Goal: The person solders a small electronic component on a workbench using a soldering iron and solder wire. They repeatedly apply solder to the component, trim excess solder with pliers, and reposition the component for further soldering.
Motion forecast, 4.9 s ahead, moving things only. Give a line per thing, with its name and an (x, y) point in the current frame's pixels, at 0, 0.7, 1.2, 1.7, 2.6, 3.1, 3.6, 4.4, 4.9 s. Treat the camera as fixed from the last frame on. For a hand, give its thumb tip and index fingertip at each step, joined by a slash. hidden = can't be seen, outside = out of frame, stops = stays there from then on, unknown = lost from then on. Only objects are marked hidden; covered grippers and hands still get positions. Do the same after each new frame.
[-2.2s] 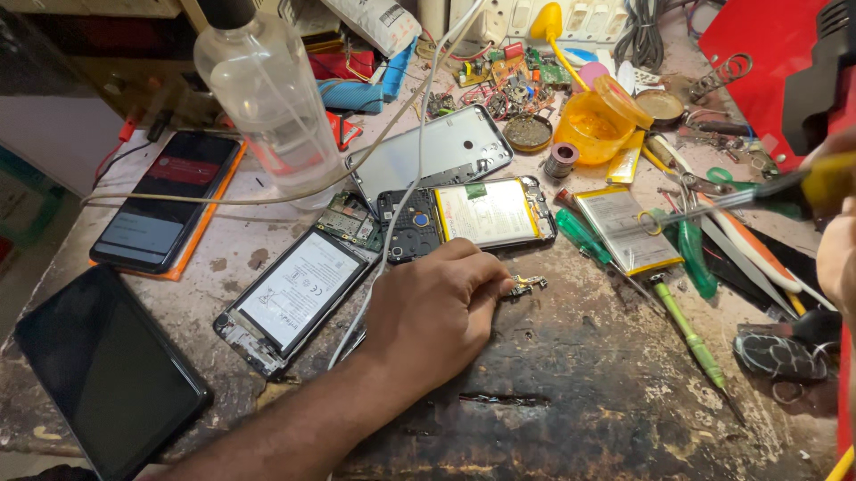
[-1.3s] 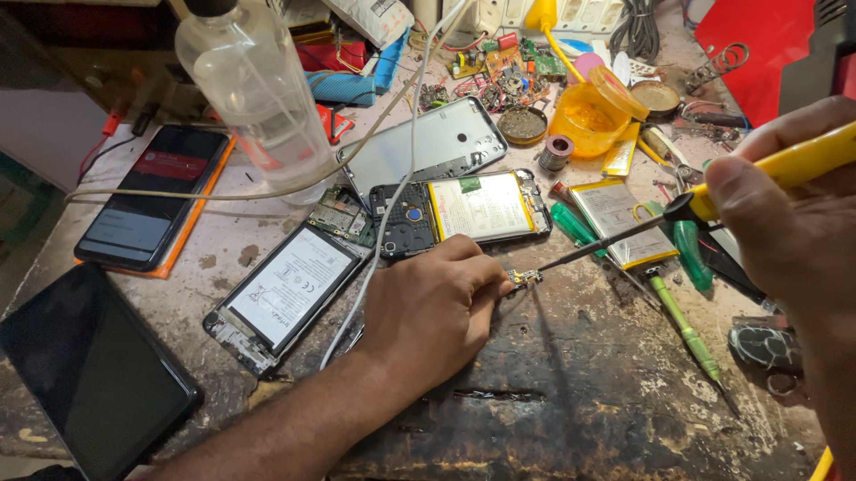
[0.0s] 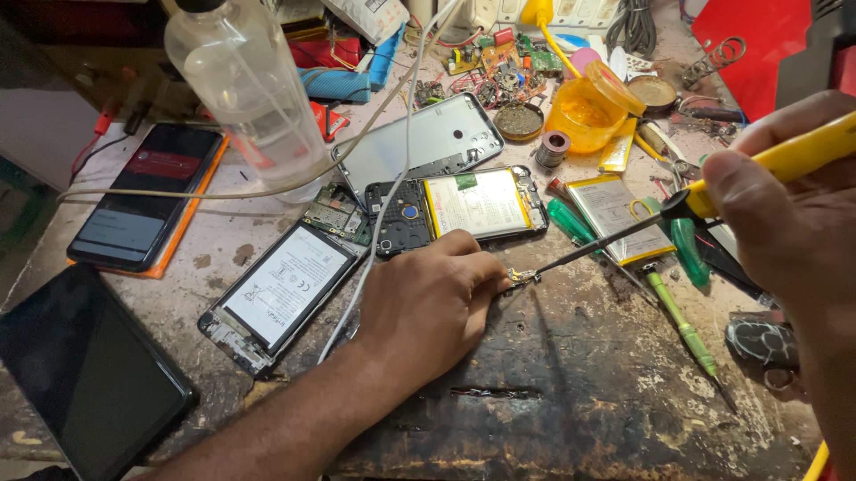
yellow-handled soldering iron: (700, 200) (681, 199) (677, 197) (675, 200) (671, 201) (669, 200) (670, 197) (669, 198) (667, 204)
left hand: (499, 288)/(497, 284) (505, 286)/(498, 282) (509, 286)/(504, 279) (502, 286)/(494, 286) (499, 285)/(489, 285) (499, 289)/(489, 288) (499, 289)/(487, 290) (510, 312)/(492, 305) (522, 351)/(493, 349)
right hand: (718, 155)/(749, 167) (693, 152)/(712, 166) (686, 155)/(707, 157) (680, 155)/(705, 167) (681, 152)/(700, 171) (682, 148)/(695, 166) (684, 149)/(698, 156) (681, 150)/(694, 161) (674, 156)/(691, 161)

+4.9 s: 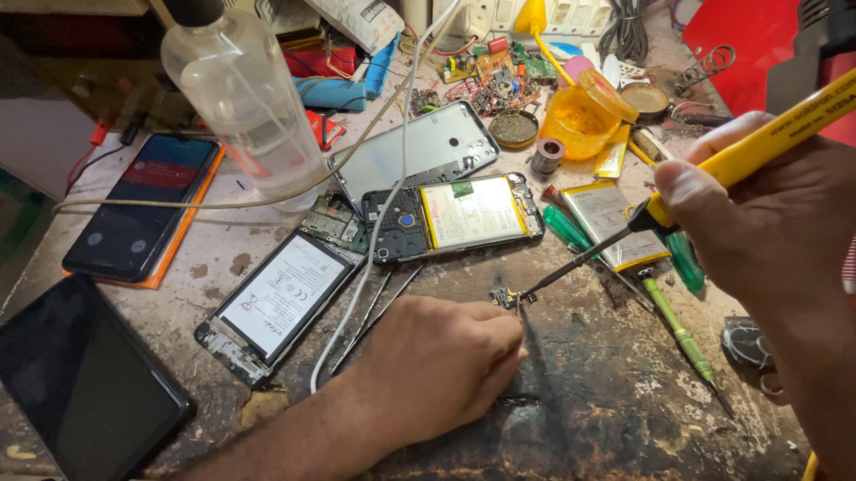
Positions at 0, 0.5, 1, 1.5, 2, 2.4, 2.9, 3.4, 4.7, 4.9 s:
yellow-handled soldering iron: (661, 210) (657, 216) (653, 214) (651, 219) (644, 229) (638, 238) (635, 241) (665, 228) (609, 240) (601, 245)
small black and gold circuit board: (511, 297) (511, 297) (511, 297) (510, 302) (508, 308) (501, 314) stops
thin solder wire: (518, 309) (513, 313) (511, 315) (504, 322) (496, 325) (490, 328) hidden hidden (520, 299) (528, 303)
left hand: (520, 358)/(491, 355) (506, 351)/(486, 352) (500, 356)/(483, 351) (497, 349)/(483, 339) (485, 354)/(472, 341) (475, 359)/(449, 347) (472, 334)/(470, 312) (468, 294)/(463, 285) (487, 301)/(486, 293) (492, 301)/(494, 294)
right hand: (667, 162)/(684, 166) (664, 168)/(682, 177) (659, 167)/(676, 171) (655, 174)/(675, 176) (649, 193)/(674, 193) (646, 205)/(673, 200) (640, 212)/(667, 204) (678, 195)/(697, 197) (555, 323)/(599, 261) (557, 315)/(595, 270)

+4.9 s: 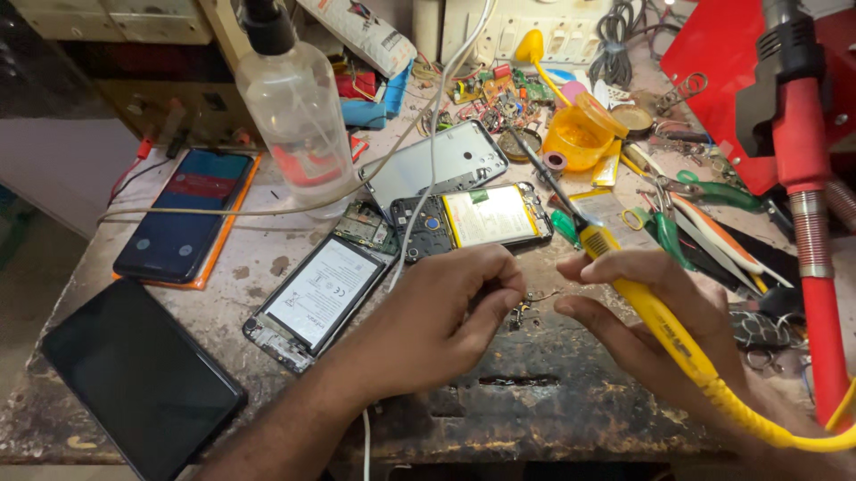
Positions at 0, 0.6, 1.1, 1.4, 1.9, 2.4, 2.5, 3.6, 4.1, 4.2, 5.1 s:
yellow-handled soldering iron: (602, 246) (623, 261) (632, 274) (819, 193) (827, 160) (761, 328) (751, 331) (711, 314) (714, 315) (709, 312) (690, 312)
thin solder wire: (540, 298) (553, 301) (564, 309) (543, 282) (522, 292) (510, 317) (508, 318) (508, 313) stops
left hand: (509, 297)/(509, 292) (519, 297)/(519, 289) (536, 317)/(534, 309) (519, 294)/(516, 290) (509, 298)/(504, 295) (492, 316)/(487, 316) (491, 316)/(482, 315) (486, 307)/(483, 311) stops
right hand: (564, 310)/(597, 267) (581, 311)/(617, 284) (579, 316)/(622, 295) (804, 211)/(801, 203) outside/(831, 173) (819, 340)/(786, 326) (806, 334)/(777, 336) (747, 296)/(740, 315) (755, 300)/(747, 313) (745, 301)/(740, 312) (726, 297)/(729, 309)

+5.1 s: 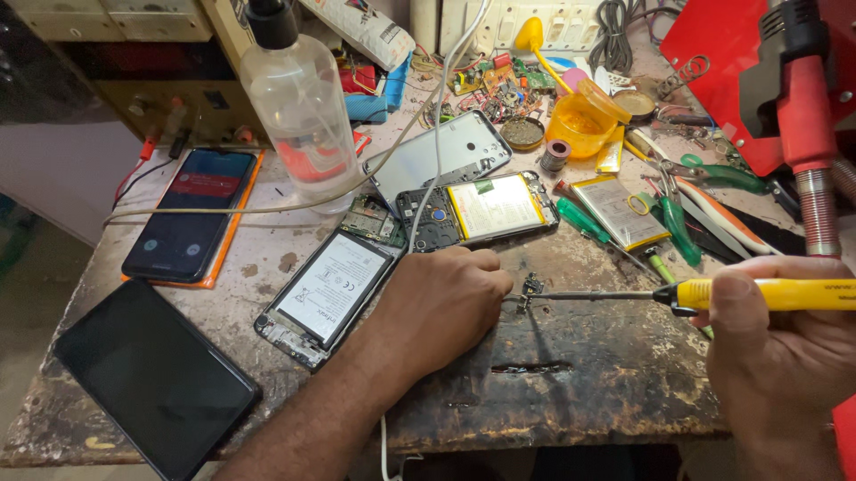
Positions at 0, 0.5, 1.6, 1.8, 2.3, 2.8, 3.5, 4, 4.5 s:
yellow-handled soldering iron: (695, 294) (700, 291) (693, 287) (692, 287) (700, 290) (695, 283) (710, 267) (688, 274) (682, 275)
left hand: (492, 296)/(485, 299) (495, 295)/(487, 300) (493, 296)/(490, 300) (494, 295)/(491, 299) (501, 300)/(491, 297) (504, 290)/(493, 290) (508, 291)/(500, 282) stops
right hand: (732, 277)/(734, 290) (734, 269)/(721, 283) (730, 266)/(738, 285) (727, 263)/(733, 283) (738, 270)/(736, 284) (729, 252)/(731, 270) (747, 235)/(741, 254) (724, 243)/(727, 257) (711, 248)/(725, 262)

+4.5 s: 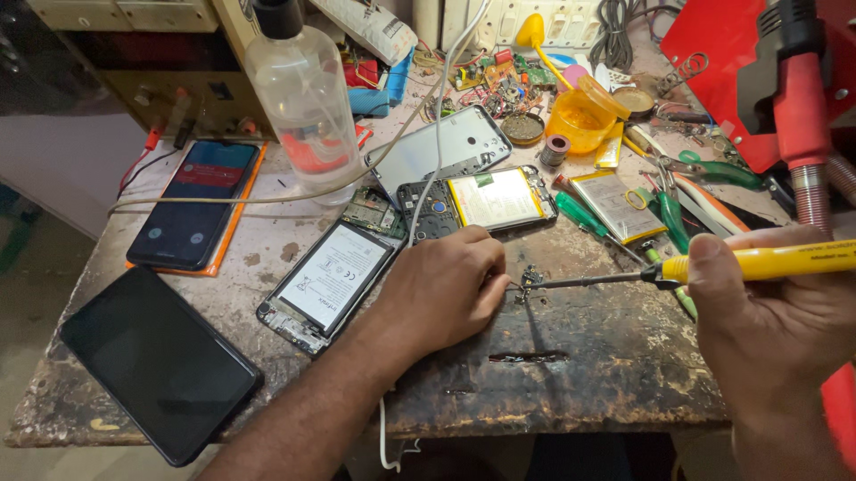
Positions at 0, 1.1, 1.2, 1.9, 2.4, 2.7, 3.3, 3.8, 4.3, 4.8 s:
yellow-handled soldering iron: (678, 270) (671, 297) (671, 296) (670, 295) (658, 288) (731, 294) (575, 230) (602, 234) (676, 269) (574, 248)
thin solder wire: (516, 285) (514, 283) (514, 283) (513, 283) (509, 281) (511, 278) (515, 271) (519, 265) hidden hidden
left hand: (503, 281)/(494, 273) (499, 276)/(493, 270) (508, 284)/(494, 272) (497, 279)/(493, 273) (494, 271)/(489, 270) (492, 262)/(487, 259) (484, 243)/(482, 241) (506, 270)/(500, 263) (518, 287)/(515, 280) (495, 255)/(504, 250)
right hand: (706, 244)/(720, 257) (700, 280)/(717, 294) (704, 278)/(720, 295) (702, 272)/(714, 287) (692, 274)/(701, 279) (770, 303)/(759, 296) (509, 318)/(552, 250) (543, 326)/(576, 262) (632, 304)/(645, 271) (542, 311)/(556, 271)

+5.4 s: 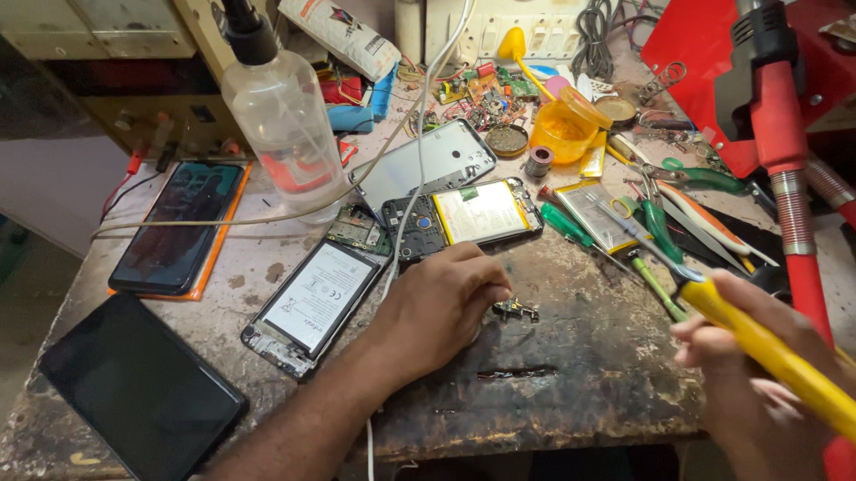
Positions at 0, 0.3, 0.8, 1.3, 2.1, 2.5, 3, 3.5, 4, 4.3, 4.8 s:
yellow-handled soldering iron: (702, 297) (773, 351) (755, 334) (729, 321) (755, 310) (710, 317) (704, 316) (698, 315) (690, 316) (687, 322) (692, 338)
right hand: (712, 324)/(725, 297) (806, 360)/(785, 334) (807, 336)/(781, 335) (785, 308)/(761, 314) (808, 292)/(771, 307) (760, 300)/(744, 307) (746, 301)/(740, 306) (735, 302)/(732, 308) (719, 287)/(723, 299) (714, 299)/(724, 305) (728, 313)/(721, 331)

